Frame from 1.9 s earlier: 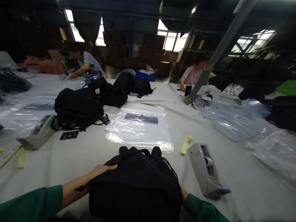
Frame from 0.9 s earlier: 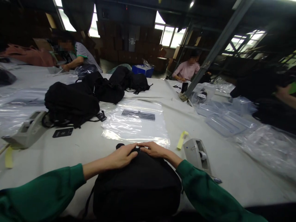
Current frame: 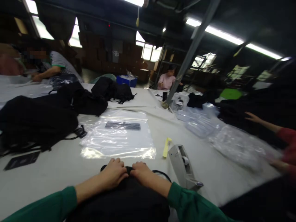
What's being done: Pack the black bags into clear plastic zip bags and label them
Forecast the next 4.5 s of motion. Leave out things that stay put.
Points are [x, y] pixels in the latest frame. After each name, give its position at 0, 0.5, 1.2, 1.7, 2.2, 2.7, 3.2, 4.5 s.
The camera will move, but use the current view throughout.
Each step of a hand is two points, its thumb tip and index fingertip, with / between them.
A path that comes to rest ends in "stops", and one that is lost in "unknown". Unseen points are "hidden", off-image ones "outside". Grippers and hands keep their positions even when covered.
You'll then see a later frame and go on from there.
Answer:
black drawstring backpack: [124, 199] [126, 192] [120, 175] stops
left hand: [127, 176]/[125, 177] [128, 174]/[126, 177] [112, 140]/[113, 134] [114, 137]/[112, 136] [118, 133]/[116, 131] [119, 134]/[118, 134] [120, 131]/[118, 134] [120, 138]/[120, 138]

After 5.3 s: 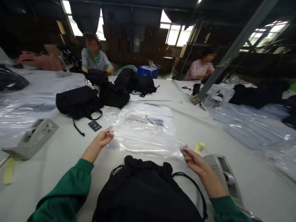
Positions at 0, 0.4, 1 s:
right hand: [184, 147]/[185, 149] [180, 153]/[185, 159] [178, 158]/[178, 162]

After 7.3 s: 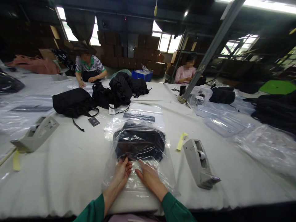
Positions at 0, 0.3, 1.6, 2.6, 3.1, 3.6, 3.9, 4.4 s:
clear plastic zip bag: [139, 157] [138, 161] hidden hidden [140, 152] [137, 165] [135, 171] [136, 175]
left hand: [129, 157]/[128, 159] [121, 169]/[113, 158] unknown
right hand: [137, 169]/[138, 160] [150, 177]/[155, 160] unknown

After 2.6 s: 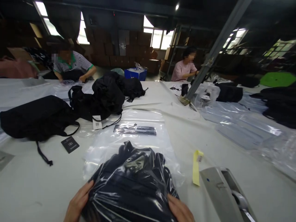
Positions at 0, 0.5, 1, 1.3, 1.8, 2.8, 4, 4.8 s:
clear plastic zip bag: hidden [135, 214] outside outside outside outside outside outside

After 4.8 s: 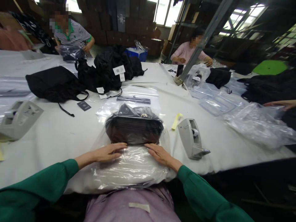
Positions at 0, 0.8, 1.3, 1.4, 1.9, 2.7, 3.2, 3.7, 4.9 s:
clear plastic zip bag: [131, 149] [132, 149] [134, 130] [134, 129] [136, 126] [135, 124] [137, 125] [137, 124] [134, 129]
left hand: [119, 153]/[127, 146] [129, 153]/[140, 149] [106, 171]/[116, 143] [102, 164]/[110, 149] [107, 119]/[106, 123] [136, 119]/[136, 113] [132, 117]/[135, 115] [133, 122]/[139, 118] [131, 123]/[138, 119]
right hand: [149, 151]/[144, 145] [160, 167]/[156, 167] [163, 139]/[162, 144] [164, 137]/[162, 141] [165, 123]/[166, 127] [167, 120]/[166, 125] [177, 119]/[176, 116] [159, 120]/[159, 116] [212, 150]/[209, 152]

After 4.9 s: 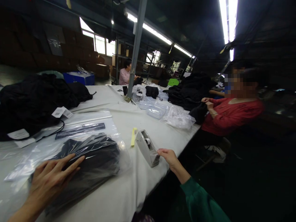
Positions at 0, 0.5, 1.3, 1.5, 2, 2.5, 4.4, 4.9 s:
black drawstring backpack: [79, 168] [80, 167] [76, 167] [75, 165] [75, 163] [75, 160] hidden hidden
clear plastic zip bag: [79, 171] [80, 171] [67, 173] [70, 169] [70, 167] [73, 163] hidden hidden
right hand: [157, 151]/[157, 153] [159, 161]/[159, 166] [98, 164]/[101, 165] [99, 149]/[103, 149] [99, 146]/[103, 145] [99, 144]/[103, 138] [160, 156]/[160, 159] [163, 165]/[164, 172]

